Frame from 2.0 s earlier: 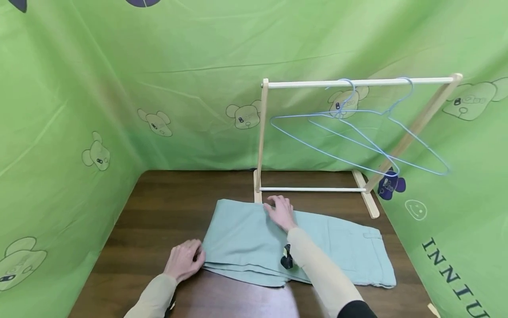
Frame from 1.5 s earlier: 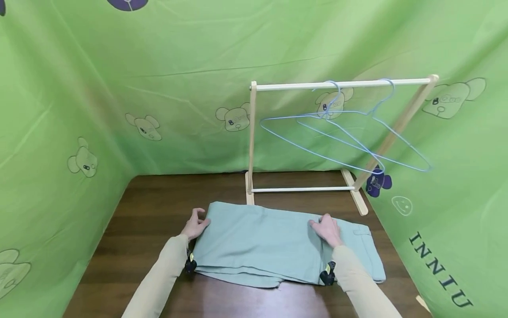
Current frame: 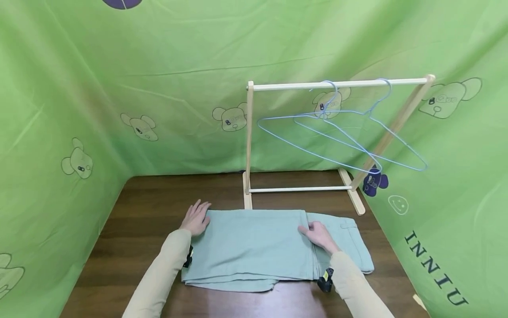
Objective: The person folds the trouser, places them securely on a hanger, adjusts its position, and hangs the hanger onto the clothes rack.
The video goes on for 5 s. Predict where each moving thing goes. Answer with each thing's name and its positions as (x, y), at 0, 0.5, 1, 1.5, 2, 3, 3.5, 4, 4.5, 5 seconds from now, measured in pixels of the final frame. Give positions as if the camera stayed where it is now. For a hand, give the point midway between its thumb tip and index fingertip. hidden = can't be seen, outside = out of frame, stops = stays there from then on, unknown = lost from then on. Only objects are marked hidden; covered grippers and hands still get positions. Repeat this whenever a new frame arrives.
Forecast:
pale green trousers: (270, 246) (271, 247) (271, 247) (273, 246) (273, 246) (278, 247) (279, 246) (280, 247) (283, 247) (285, 247)
left hand: (223, 211) (224, 216) (218, 218) (222, 218) (229, 215) (230, 215) (234, 215) (234, 216) (236, 215) (240, 215)
right hand: (317, 231) (315, 232) (313, 230) (325, 226) (328, 229) (343, 232) (356, 228) (357, 231) (363, 230) (370, 232)

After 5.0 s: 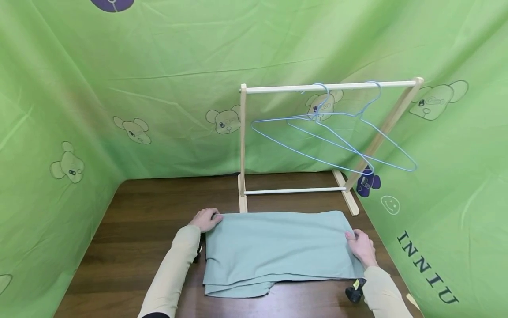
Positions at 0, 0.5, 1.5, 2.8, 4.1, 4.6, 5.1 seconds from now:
left hand: (234, 217) (232, 213) (222, 221) (219, 241) (212, 257) (205, 264) (213, 257)
right hand: (364, 232) (364, 233) (358, 229) (349, 223) (349, 225) stops

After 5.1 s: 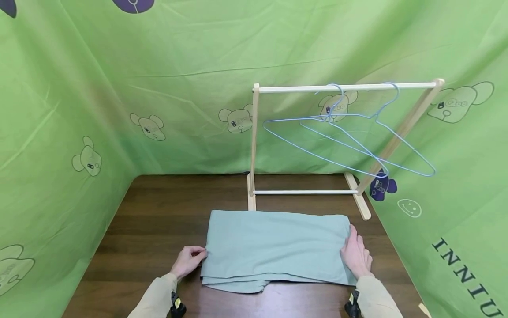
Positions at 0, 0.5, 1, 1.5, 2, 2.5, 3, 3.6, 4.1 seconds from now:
left hand: (221, 254) (219, 255) (223, 250) (223, 249) (223, 238) (224, 225) (225, 225) (224, 229) (225, 233)
right hand: (363, 231) (363, 231) (363, 231) (364, 231) (365, 234) (362, 231) (362, 229) (373, 217) (393, 176)

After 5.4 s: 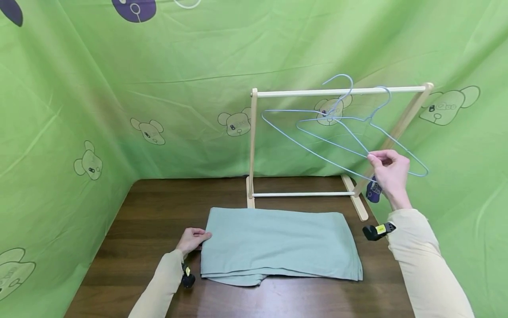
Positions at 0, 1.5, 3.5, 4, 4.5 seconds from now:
light blue wire hanger: (329, 134) (305, 212) (268, 229) (261, 231) (260, 235)
right hand: (382, 156) (353, 232) (300, 242) (290, 246) (287, 245)

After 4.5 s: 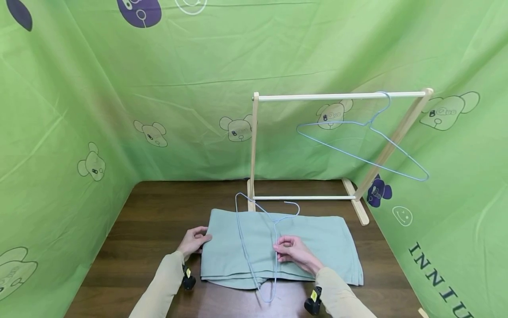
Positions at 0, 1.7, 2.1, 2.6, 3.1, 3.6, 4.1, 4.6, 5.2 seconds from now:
pale green trousers: (279, 247) (280, 248) (282, 248) (288, 247) stops
light blue wire hanger: (260, 238) (246, 239) stops
left hand: (224, 234) (228, 231) (233, 226) (247, 222) (259, 223) (262, 234) (266, 252) (265, 249) (257, 235)
right hand: (287, 248) (272, 251) (272, 253) (274, 253) (275, 254) (276, 255) (276, 255) (277, 256) (274, 247)

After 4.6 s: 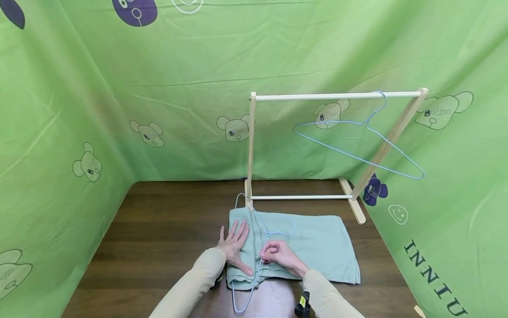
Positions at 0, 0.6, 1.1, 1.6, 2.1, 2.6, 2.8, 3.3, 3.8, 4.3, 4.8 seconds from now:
pale green trousers: (291, 247) (289, 247) (289, 247) (290, 247) (289, 248) (289, 247) (289, 247) (286, 246) (283, 246) (264, 249) (259, 243)
light blue wire hanger: (248, 244) (246, 242) (234, 242) (217, 239) (216, 241) (215, 241) (215, 241) (213, 243) (212, 242) (210, 241) (206, 240)
left hand: (263, 249) (255, 235) (227, 214) (217, 225) (217, 233) (215, 233) (215, 233) (212, 234) (209, 234) (205, 234) (202, 233)
right hand: (275, 255) (272, 247) (252, 238) (261, 240) (260, 236) (259, 236) (257, 235) (248, 232) (241, 227) (237, 219) (274, 219)

